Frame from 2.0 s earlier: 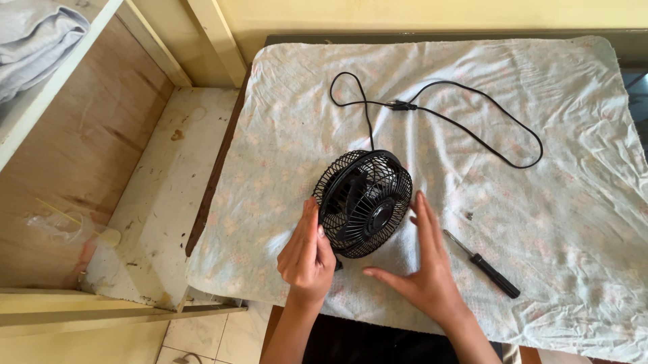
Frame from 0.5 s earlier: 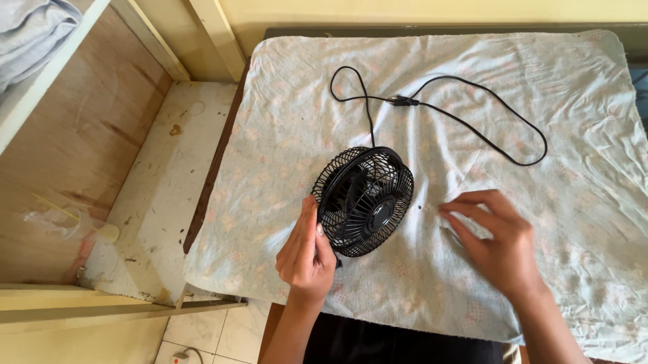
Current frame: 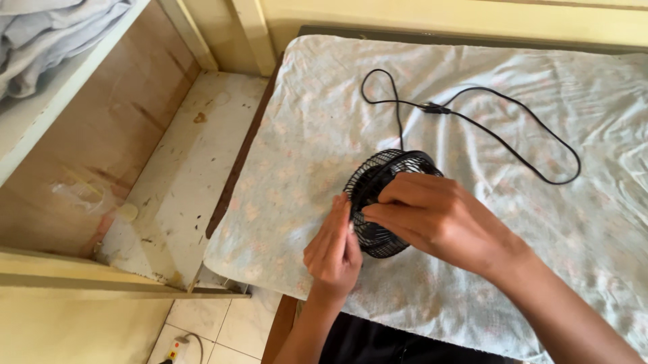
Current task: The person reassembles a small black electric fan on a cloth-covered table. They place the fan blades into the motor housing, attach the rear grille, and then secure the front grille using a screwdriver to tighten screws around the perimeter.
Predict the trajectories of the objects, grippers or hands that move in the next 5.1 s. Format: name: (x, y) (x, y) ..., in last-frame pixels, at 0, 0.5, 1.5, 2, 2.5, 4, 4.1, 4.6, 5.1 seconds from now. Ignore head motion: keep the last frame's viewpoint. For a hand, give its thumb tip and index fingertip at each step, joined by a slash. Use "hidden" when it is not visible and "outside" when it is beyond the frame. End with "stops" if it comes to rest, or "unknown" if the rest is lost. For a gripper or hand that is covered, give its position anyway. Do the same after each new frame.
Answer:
small black fan body with cord: (380, 187) (368, 181) (369, 193) (383, 193) (391, 192) stops
black front fan grille: (390, 227) (381, 229) (396, 213) (415, 222) (423, 249) (419, 263) (421, 262) (419, 265) (429, 275)
small metal screw: hidden hidden (447, 176) (468, 201) hidden hidden hidden hidden hidden
left hand: (344, 218)/(345, 199) (347, 218)/(345, 202) (344, 220)/(341, 201) (368, 222)/(360, 217) (369, 259)/(367, 255) (418, 254)/(424, 236) (419, 257)/(427, 240) (418, 257)/(422, 240) (405, 248)/(412, 238)
right hand: (382, 223)/(369, 209) (368, 221)/(360, 210) (456, 186)/(446, 177) (473, 208)/(459, 200) (478, 240)/(478, 230) (436, 253)/(437, 241) (436, 256)/(442, 239) (444, 246)/(445, 233) (440, 240)/(436, 229)

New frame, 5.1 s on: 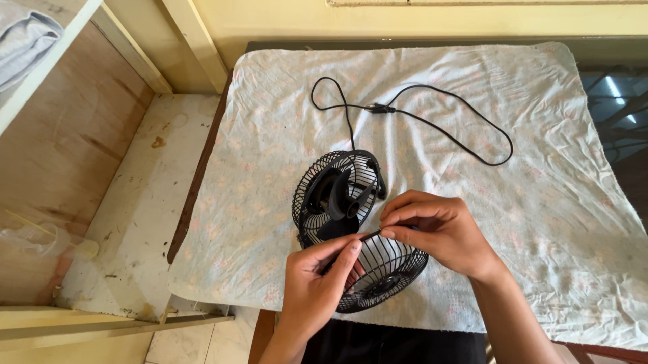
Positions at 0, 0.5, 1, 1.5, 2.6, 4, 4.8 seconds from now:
black front fan grille: (383, 268) (377, 262) (377, 262) (381, 262) (384, 266) (381, 244) (373, 243)
black-handled screwdriver: (469, 268) (469, 268) (457, 251) (440, 287) (441, 291) (438, 259) (426, 245)
left hand: (357, 245)/(364, 235) (352, 241)/(360, 231) (348, 238)/(357, 230) (353, 243)/(361, 232) (363, 252)/(371, 241) (375, 245)/(379, 222) (382, 279)/(361, 233)
right hand: (389, 233)/(384, 223) (448, 232)/(444, 218) (469, 269)/(474, 252) (459, 305)/(452, 282) (451, 304)/(453, 276) (434, 276)/(437, 236) (421, 257)/(417, 230)

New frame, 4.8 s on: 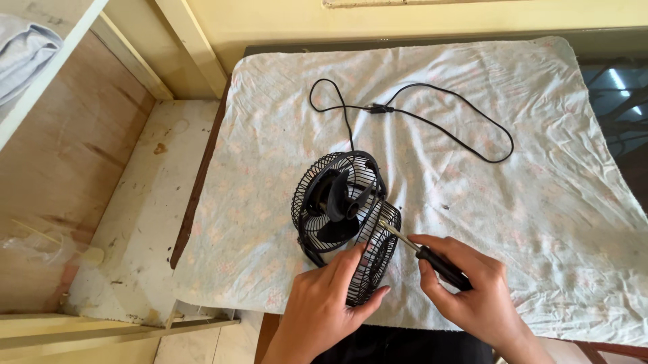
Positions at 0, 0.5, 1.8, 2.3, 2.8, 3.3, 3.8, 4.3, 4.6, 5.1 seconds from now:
small black fan body with cord: (335, 201) (335, 201) (335, 179) (334, 177) (334, 177) (332, 183) (348, 257) (351, 263) (347, 249) (328, 200)
black front fan grille: (374, 251) (372, 231) (351, 196) (351, 194) (349, 194) (352, 190) (387, 262) (394, 267) (387, 251) (356, 195)
black-handled screwdriver: (426, 255) (426, 230) (406, 174) (405, 172) (403, 173) (407, 185) (421, 230) (421, 219) (415, 207) (407, 188)
left hand: (384, 288)/(362, 242) (381, 278)/(361, 204) (334, 160)/(329, 157) (329, 164)/(326, 155) (330, 174)/(327, 158) (332, 187)/(327, 163) (360, 288)/(359, 273) (366, 298)/(364, 282) (357, 272)/(359, 279) (333, 211)/(331, 189)
right hand: (424, 264)/(418, 237) (425, 238)/(421, 212) (408, 182)/(398, 163) (408, 182)/(397, 161) (404, 182)/(393, 162) (407, 195)/(397, 172) (423, 234)/(411, 210) (423, 226)/(410, 202) (418, 215)/(405, 191) (406, 202)/(404, 177)

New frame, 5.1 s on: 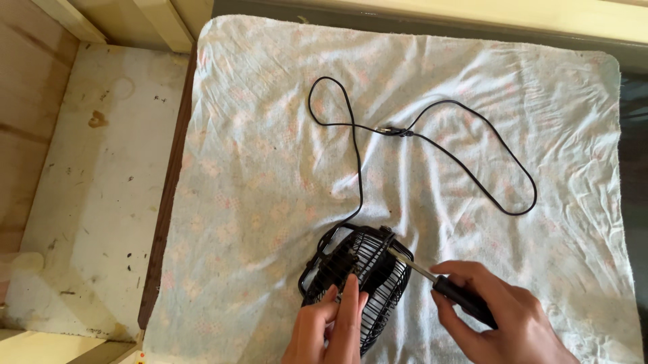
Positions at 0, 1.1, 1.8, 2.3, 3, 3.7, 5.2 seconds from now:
small black fan body with cord: (340, 271) (347, 274) (354, 280) (359, 284) (360, 281) stops
black front fan grille: (383, 293) (390, 297) (392, 304) (398, 312) (396, 309) (395, 302) (390, 305)
black-handled screwdriver: (441, 284) (442, 277) (445, 273) (445, 268) (442, 277) (438, 262) (429, 270)
left hand: (353, 307)/(352, 282) (365, 297)/(359, 277) (365, 298)/(358, 281) (369, 298)/(363, 282) (362, 290)/(356, 277) stops
right hand: (438, 302)/(438, 267) (440, 290)/(440, 264) (442, 286)/(445, 259) (440, 282)/(439, 253) (438, 294)/(429, 257) (443, 271)/(436, 252) (459, 282)/(430, 256)

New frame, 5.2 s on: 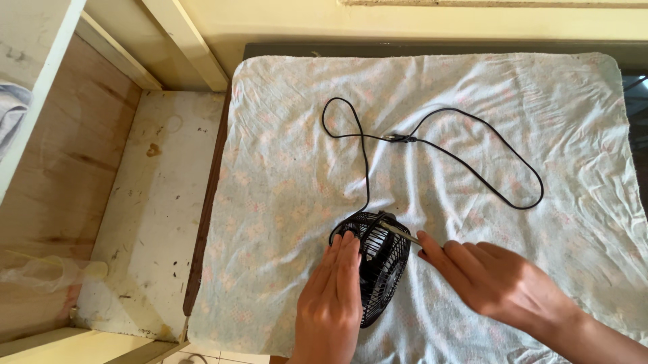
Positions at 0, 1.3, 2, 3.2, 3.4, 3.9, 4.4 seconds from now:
right hand: (453, 257)/(421, 231) (436, 245)/(421, 227) (416, 249)/(419, 235) (443, 258)/(414, 229) (427, 238)/(410, 241) (454, 255)/(415, 231) (425, 244)/(410, 237)

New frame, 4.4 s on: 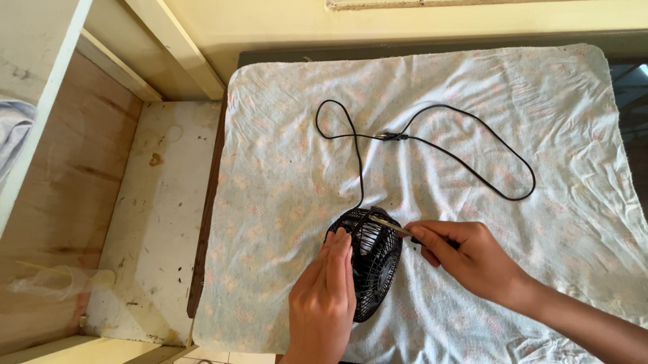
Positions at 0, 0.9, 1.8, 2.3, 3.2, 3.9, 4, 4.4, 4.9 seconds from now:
small black fan body with cord: (350, 243) (351, 244) (351, 245) (351, 244) (350, 243) (343, 247) (340, 248) (318, 247) (318, 247)
black front fan grille: (377, 266) (379, 268) (379, 269) (379, 268) (375, 269) (369, 259) (365, 256) (348, 253) (348, 253)
black-handled screwdriver: (415, 238) (408, 234) (417, 233) (416, 233) (414, 231) (484, 256) (485, 260) stops
left hand: (348, 251)/(342, 238) (344, 255)/(343, 239) (343, 259)/(342, 238) (343, 259)/(343, 240) (342, 255)/(339, 237) (345, 257)/(340, 239) (343, 258)/(339, 238) (431, 313)/(439, 297) (442, 256)/(447, 244)
right hand: (418, 237)/(404, 231) (418, 255)/(396, 220) (441, 248)/(392, 216) (410, 242)/(400, 226) (410, 241)/(394, 219) (483, 260)/(474, 245) (481, 268)/(473, 252) (481, 265)/(479, 253) (486, 267)/(478, 258)

